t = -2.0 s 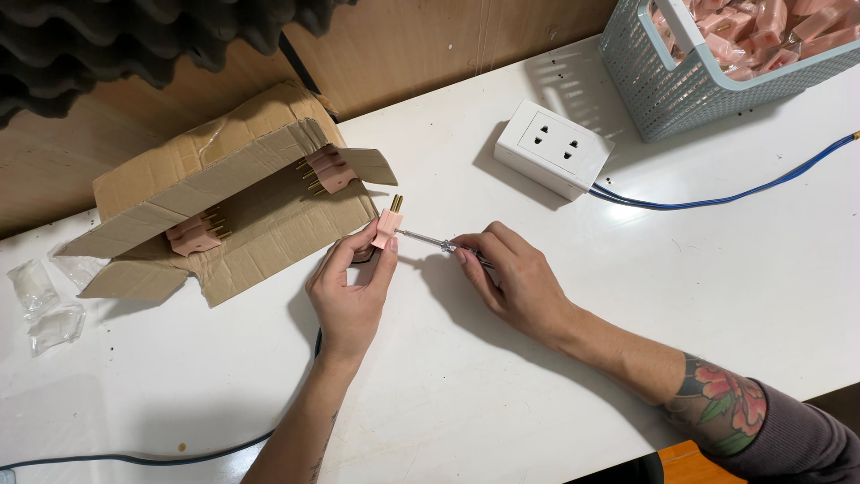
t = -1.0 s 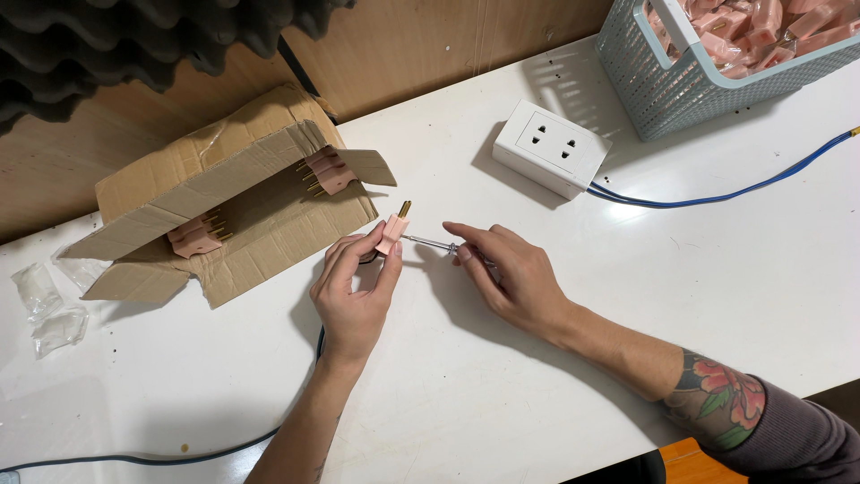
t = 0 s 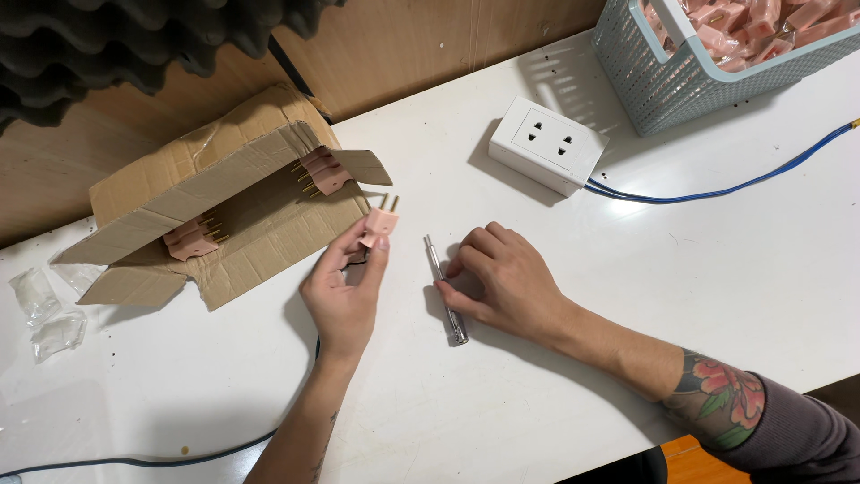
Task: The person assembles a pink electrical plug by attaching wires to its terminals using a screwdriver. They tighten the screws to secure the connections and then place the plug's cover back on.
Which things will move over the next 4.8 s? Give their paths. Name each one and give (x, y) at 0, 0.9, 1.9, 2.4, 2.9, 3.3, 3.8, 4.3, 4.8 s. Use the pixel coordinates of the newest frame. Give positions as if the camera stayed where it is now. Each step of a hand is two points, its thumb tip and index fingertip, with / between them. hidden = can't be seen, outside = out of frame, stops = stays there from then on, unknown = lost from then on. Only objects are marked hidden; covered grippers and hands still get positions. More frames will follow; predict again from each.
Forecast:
pink plug body with brass pins: (379, 225) (369, 219) (391, 230) (391, 230) (393, 230) (393, 230) (422, 245) (424, 247) (430, 249)
pink plug cover: (379, 225) (369, 220) (393, 232) (392, 232) (395, 232) (395, 232) (422, 245) stops
clear-handled screwdriver: (445, 290) (450, 257) (452, 259) (455, 253) (453, 258) (459, 255) (497, 201) (437, 180) (476, 235)
left hand: (382, 241)/(366, 219) (373, 239)/(356, 217) (390, 248)/(376, 227) (392, 246)/(378, 229) (394, 243)/(376, 220) (391, 247)/(379, 232) (426, 258)/(417, 237) (426, 260)/(420, 233) (419, 260)/(421, 242)
right hand: (439, 285)/(456, 272) (457, 268)/(442, 235) (459, 266)/(447, 255) (466, 254)/(451, 236) (454, 268)/(446, 234) (454, 267)/(449, 240) (495, 213)/(490, 203) (436, 184)/(440, 172) (479, 236)/(472, 227)

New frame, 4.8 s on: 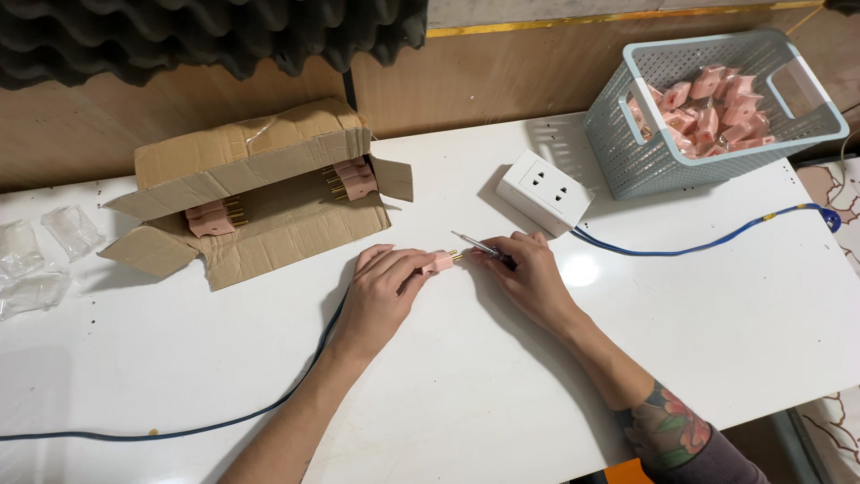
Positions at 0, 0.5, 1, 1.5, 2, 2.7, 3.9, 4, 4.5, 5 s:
pink plug body with brass pins: (439, 262) (442, 262) (407, 230) (402, 228) (403, 228) (434, 250) (422, 241) (420, 241) (463, 285) (462, 291)
pink plug cover: (438, 261) (441, 262) (409, 230) (406, 227) (407, 227) (437, 250) (425, 241) (422, 240) (463, 285) (462, 290)
clear-handled screwdriver: (489, 251) (490, 256) (487, 254) (467, 273) (488, 253) (486, 233) stops
left hand: (428, 271)/(433, 255) (435, 274)/(438, 252) (402, 247)/(395, 230) (399, 244)/(391, 228) (399, 246)/(393, 230) (429, 266)/(428, 247) (418, 259)/(408, 237) (414, 258)/(405, 236) (461, 299)/(464, 260) (461, 302)/(448, 283)
right hand: (480, 259)/(474, 251) (473, 261)/(472, 256) (475, 264)/(477, 256) (456, 276)/(454, 269) (474, 263)/(473, 247) (465, 275)/(469, 265) (415, 283)/(428, 277) (426, 271)/(430, 268) (472, 300)/(466, 269) (465, 306)/(467, 278)

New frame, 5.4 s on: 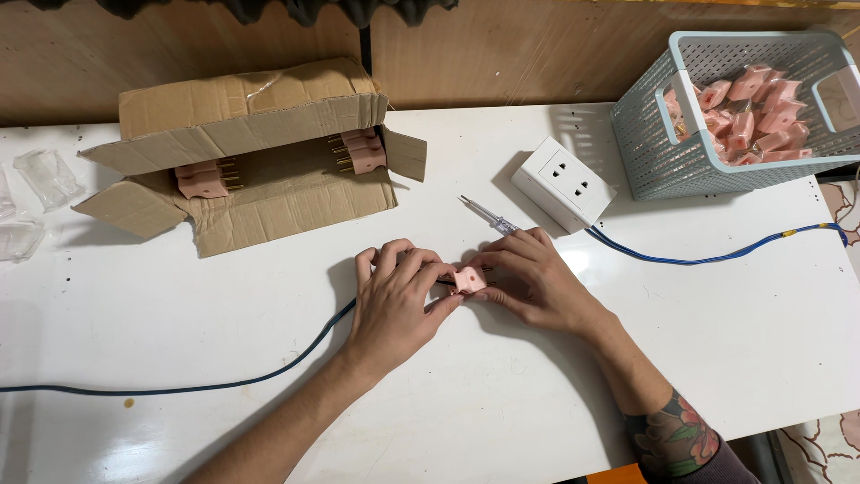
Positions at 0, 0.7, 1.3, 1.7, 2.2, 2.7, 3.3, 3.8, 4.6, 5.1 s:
pink plug cover: (469, 280) (477, 246) stops
clear-handled screwdriver: (500, 223) (500, 223) (500, 223) (500, 223) (500, 223) (500, 223) (504, 228) (529, 221) (515, 271) (512, 273)
left hand: (460, 292)/(449, 275) (466, 295)/(457, 263) (464, 295)/(458, 269) (472, 298)/(467, 269) (465, 295)/(457, 268) (457, 297)/(448, 282) (465, 292)/(453, 279) (465, 294)/(455, 272) (466, 295)/(445, 278) (468, 296)/(447, 277)
right hand: (470, 298)/(472, 268) (483, 260)/(486, 230) (485, 257)/(485, 236) (493, 267)/(490, 251) (489, 291)/(477, 267) (509, 257)/(499, 239) (522, 243)/(527, 220) (553, 222)/(555, 205) (525, 273)/(522, 257) (514, 279)/(520, 258)

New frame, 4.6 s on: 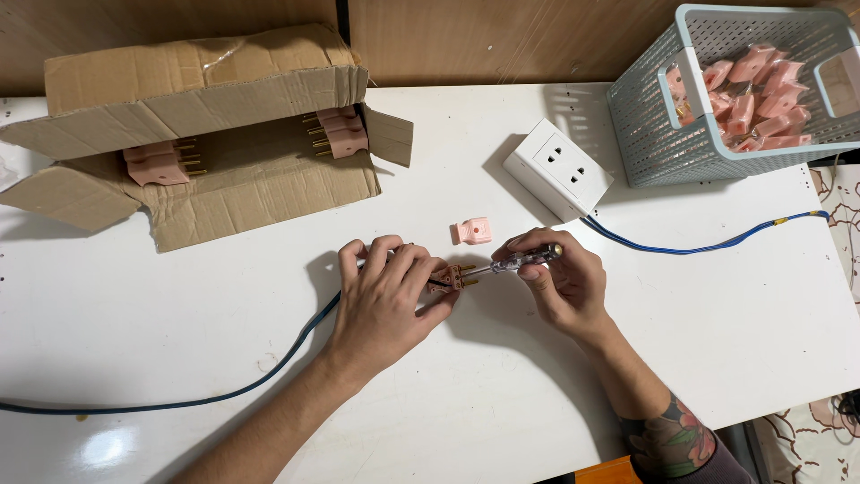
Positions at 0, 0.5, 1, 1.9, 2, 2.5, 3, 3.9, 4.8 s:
clear-handled screwdriver: (509, 263) (506, 265) (506, 264) (499, 268) (496, 264) (488, 259) (482, 267) (488, 273) (495, 269)
right hand: (520, 266)/(517, 249) (508, 272)/(515, 250) (514, 269)/(516, 246) (510, 275)/(523, 232) (525, 268)/(516, 225) (505, 254)/(487, 227) (495, 267)/(486, 254) (499, 284)/(501, 260) (526, 265)/(508, 257)

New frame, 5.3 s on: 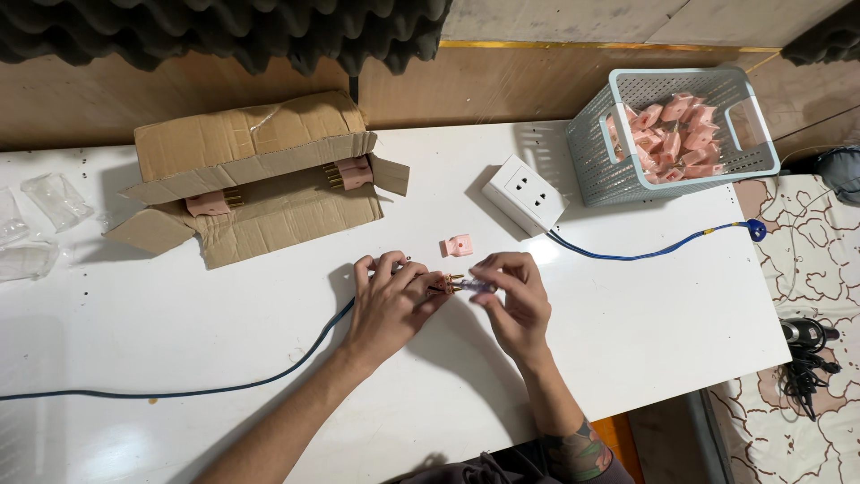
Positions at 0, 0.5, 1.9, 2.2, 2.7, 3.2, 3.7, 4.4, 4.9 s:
clear-handled screwdriver: (474, 285) (480, 277) (489, 278) (487, 275) (486, 277) (483, 277) (479, 278) (478, 278) (487, 267)
right hand: (479, 292)/(477, 268) (502, 277)/(497, 245) (503, 285)/(505, 271) (500, 283)/(503, 268) (498, 282)/(501, 269) (495, 285)/(491, 263) (487, 282)/(483, 255) (490, 286)/(478, 261) (497, 270)/(507, 255)

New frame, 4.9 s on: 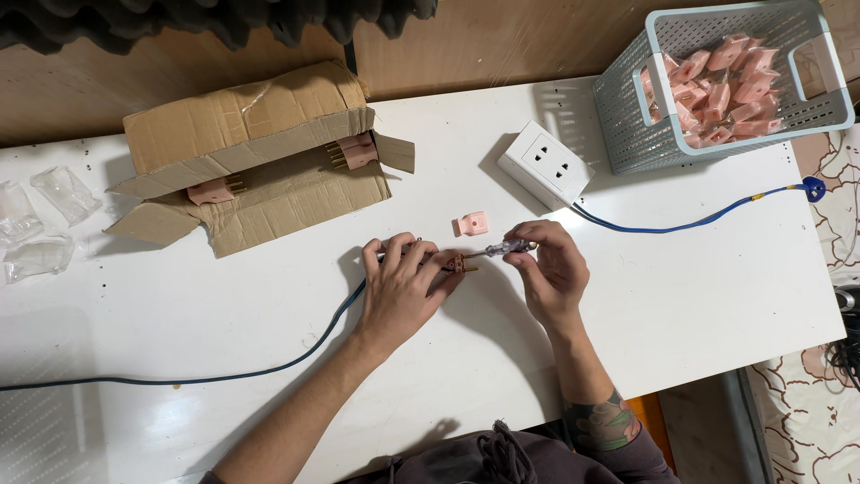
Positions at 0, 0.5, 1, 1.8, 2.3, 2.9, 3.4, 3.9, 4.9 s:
right hand: (511, 252)/(522, 235) (499, 254)/(513, 241) (494, 255)/(520, 242) (480, 262)/(508, 242) (484, 256)/(503, 239) (499, 258)/(494, 217) (505, 253)/(497, 222) (503, 251)/(502, 217) (496, 265)/(506, 244)

